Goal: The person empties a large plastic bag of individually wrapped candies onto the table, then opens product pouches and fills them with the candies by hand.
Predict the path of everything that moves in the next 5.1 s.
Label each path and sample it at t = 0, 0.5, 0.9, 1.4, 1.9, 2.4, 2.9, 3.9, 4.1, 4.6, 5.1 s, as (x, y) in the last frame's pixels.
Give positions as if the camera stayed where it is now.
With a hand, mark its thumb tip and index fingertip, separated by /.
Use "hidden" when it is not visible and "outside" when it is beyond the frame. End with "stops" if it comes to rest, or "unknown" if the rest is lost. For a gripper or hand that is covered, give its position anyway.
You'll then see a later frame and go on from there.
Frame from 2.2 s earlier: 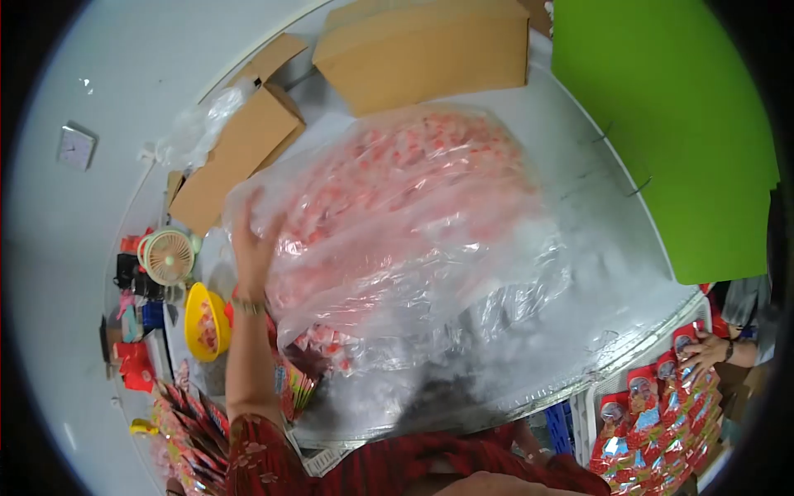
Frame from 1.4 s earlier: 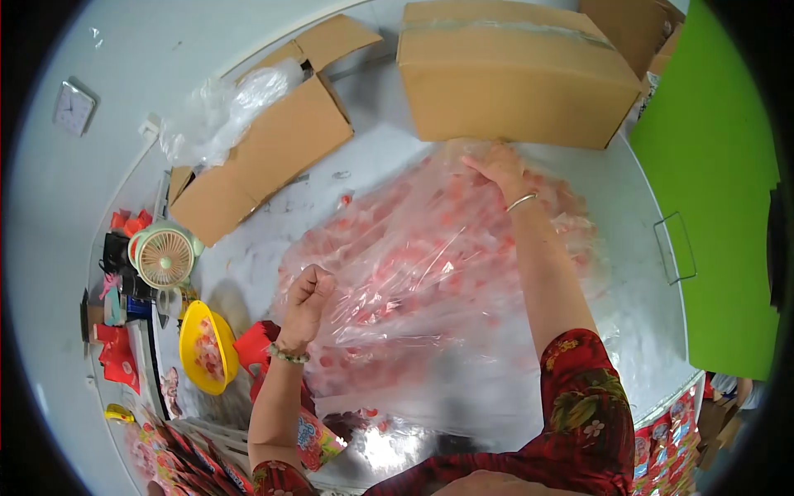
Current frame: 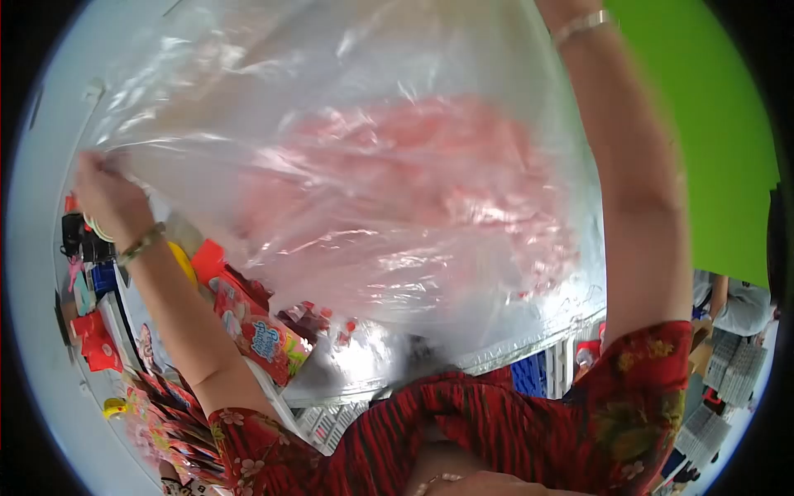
large clear plastic bag: (383, 177) (395, 184) (393, 173) (367, 135) (356, 119) (346, 124) (338, 129) (305, 204) stops
pile of wrapped red candies: (406, 205) (421, 217) (409, 222) (404, 225) (394, 242) (420, 247) (420, 247) (455, 267) (440, 258) (423, 253) (423, 253)

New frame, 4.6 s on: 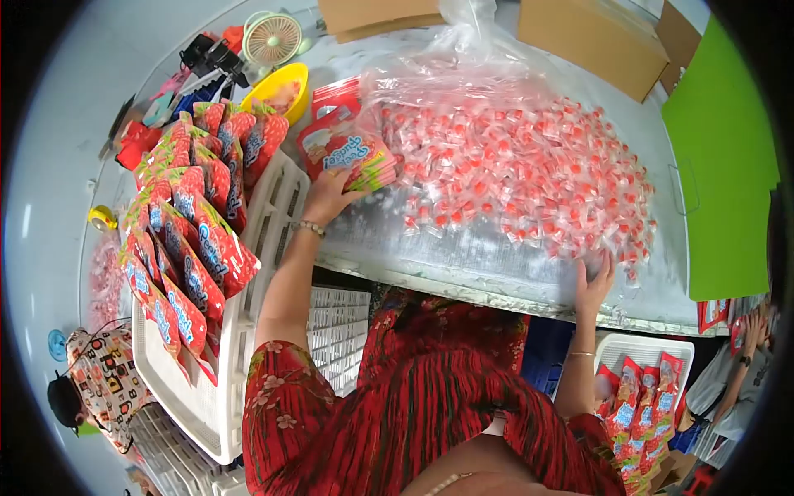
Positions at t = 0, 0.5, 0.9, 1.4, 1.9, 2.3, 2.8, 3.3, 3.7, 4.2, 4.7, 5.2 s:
red strawberry candy pouch: (347, 151) (343, 157) (347, 162) (396, 214) (412, 242) (406, 232) (405, 232) (405, 231) (405, 231) (411, 233) (421, 236) (436, 228)
handful of wrapped red candies: hidden hidden hidden hidden hidden hidden (504, 245) (489, 243) (482, 256) (502, 245) (476, 266) hidden
left hand: (362, 186)/(354, 166) (352, 178)/(341, 181) (357, 183)/(350, 188) (420, 253)/(399, 250) (421, 266)/(411, 270) (437, 269)/(423, 271) (435, 269)/(421, 271) (435, 269)/(421, 271) (435, 268)/(420, 272) (447, 263)/(434, 266) (462, 248)/(456, 252) (483, 255)/(478, 258)
right hand: (580, 262)/(608, 248) (584, 263)/(606, 252) (585, 264)/(605, 255) (518, 276)/(530, 260) (452, 268)/(457, 268) (492, 251)/(497, 231) (516, 255)/(529, 234) (495, 250)/(502, 229) (470, 269)/(480, 236) (496, 242)/(498, 239) (490, 253)/(487, 257) (487, 239)/(481, 232)

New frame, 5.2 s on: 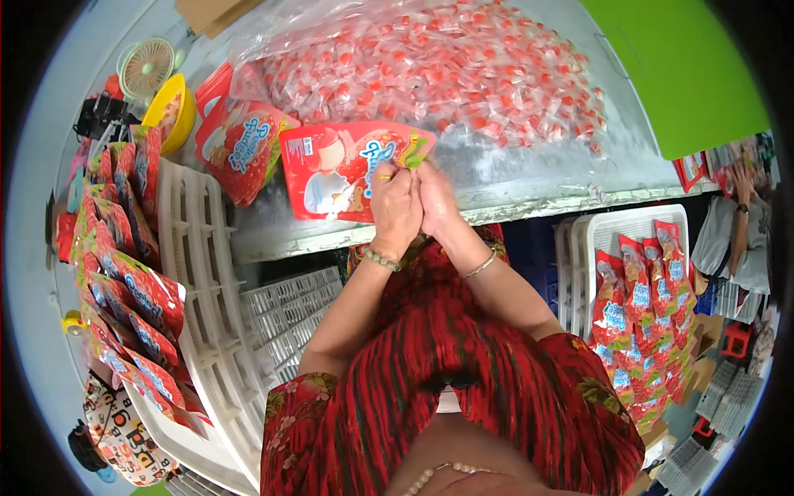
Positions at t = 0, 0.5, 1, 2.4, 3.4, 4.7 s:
red strawberry candy pouch: (351, 167) (369, 147) (255, 168) (329, 167) (351, 173) (369, 147)
small white card: hidden hidden hidden hidden (510, 165) (481, 176)
handful of wrapped red candies: hidden hidden (497, 132) (436, 178) hidden hidden
left hand: (416, 175)/(412, 181) (396, 173)/(384, 184) (241, 173)/(246, 195) (354, 186)/(342, 200) (401, 184)/(393, 190) (424, 201)/(414, 193)
right hand: (414, 157)/(405, 152) (363, 190)/(358, 188) (487, 146)/(490, 135) (410, 212)/(420, 163) (391, 166)/(386, 161) (489, 162)/(492, 164)

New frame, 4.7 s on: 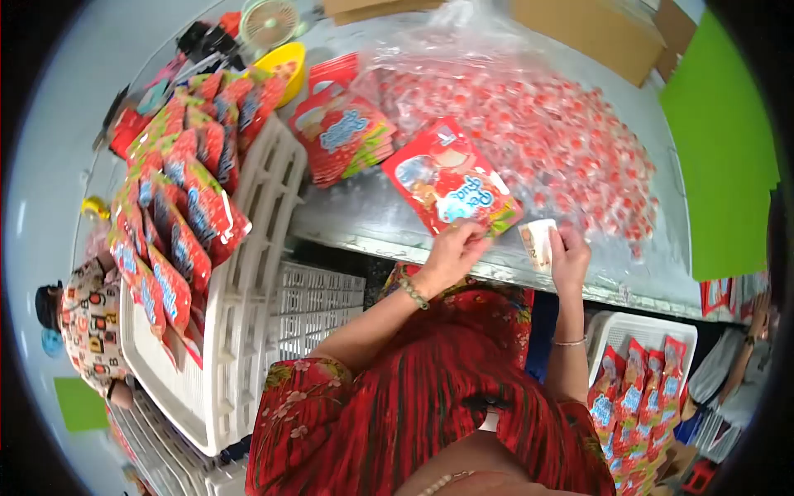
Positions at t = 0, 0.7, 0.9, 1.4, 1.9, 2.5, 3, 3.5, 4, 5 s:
small white card: (537, 242) (335, 215) (318, 207) hidden hidden hidden hidden hidden hidden hidden
handful of wrapped red candies: hidden hidden hidden hidden hidden hidden (581, 236) (570, 242) (569, 238) (552, 225)
left hand: (488, 244)/(482, 235) (305, 212)/(312, 209) (283, 220)/(291, 213) (275, 223)/(292, 212) (274, 223)/(291, 212) (387, 219)/(385, 216) (478, 245)/(479, 234) (453, 235)/(448, 232) (449, 239)/(445, 234) (455, 206)/(444, 208)
right hand: (548, 232)/(550, 235) (344, 216)/(348, 226) (325, 210)/(328, 218) (308, 191)/(313, 199) (305, 188)/(308, 189) (424, 262)/(422, 262) (575, 244)/(588, 236) (563, 249)/(577, 227) (583, 231)/(582, 224) (535, 237)/(542, 227)

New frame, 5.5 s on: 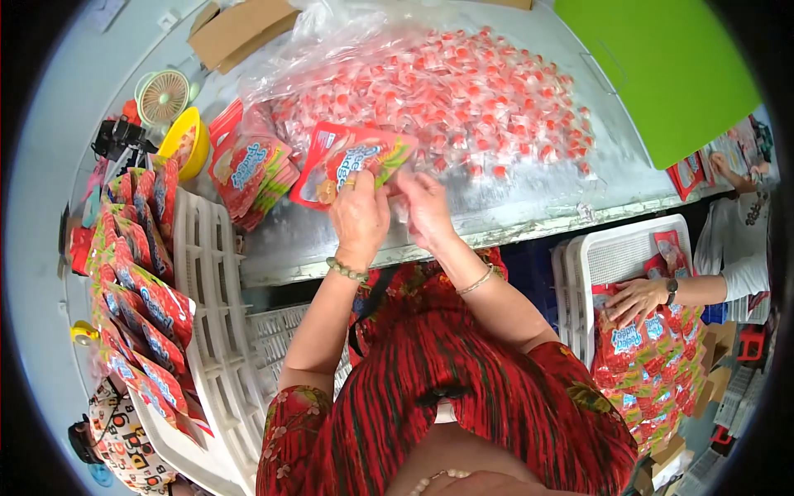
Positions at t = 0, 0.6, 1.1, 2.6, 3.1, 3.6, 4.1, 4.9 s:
red strawberry candy pouch: (351, 164) (358, 171) (365, 173) (308, 195) (347, 180) (425, 169) (402, 159) (393, 120)
handful of wrapped red candies: hidden hidden hidden (531, 159) (526, 178) (488, 132) hidden hidden
left hand: (381, 187)/(374, 184) (378, 198)/(374, 204) (388, 193)/(377, 207) (273, 186)/(281, 194) (322, 163)/(321, 181) (417, 149)/(400, 169) (372, 129)/(368, 155) (364, 133)/(368, 166)
right hand: (402, 170)/(394, 180) (376, 164)/(370, 158) (365, 170)/(358, 179) (523, 155)/(525, 157) (529, 162)/(525, 159) (497, 127)/(477, 125) (409, 156)/(410, 137) (426, 165)/(420, 149)

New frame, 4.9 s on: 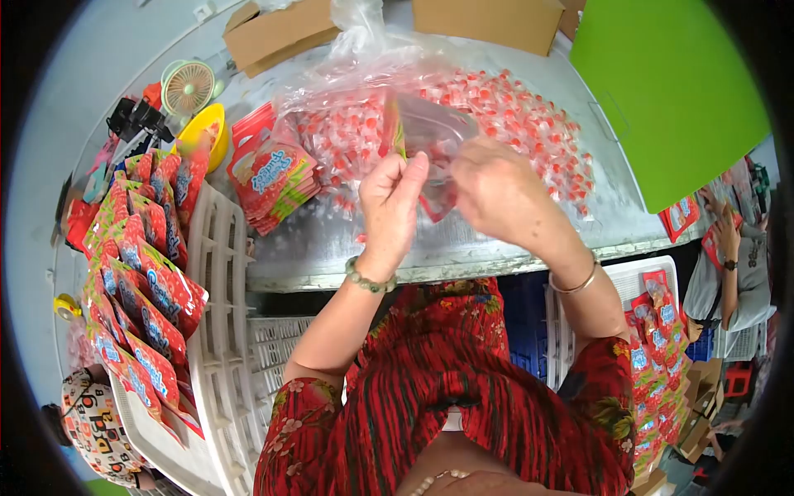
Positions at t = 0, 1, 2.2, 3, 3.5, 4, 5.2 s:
red strawberry candy pouch: (428, 149) (454, 230) (471, 245) (451, 258) (190, 238) (79, 423) hidden
left hand: (414, 156)/(412, 186) (438, 241)/(443, 230) (431, 245)/(434, 240) (419, 250)/(415, 247) (343, 314)/(169, 299) (106, 436)/(93, 435) (275, 206)/(271, 199)
right hand: (461, 191)/(458, 178) (472, 270)/(495, 259) (511, 245)/(519, 235) (509, 241)/(503, 237) (264, 198)/(261, 150) (279, 161)/(263, 148) (442, 250)/(440, 244)

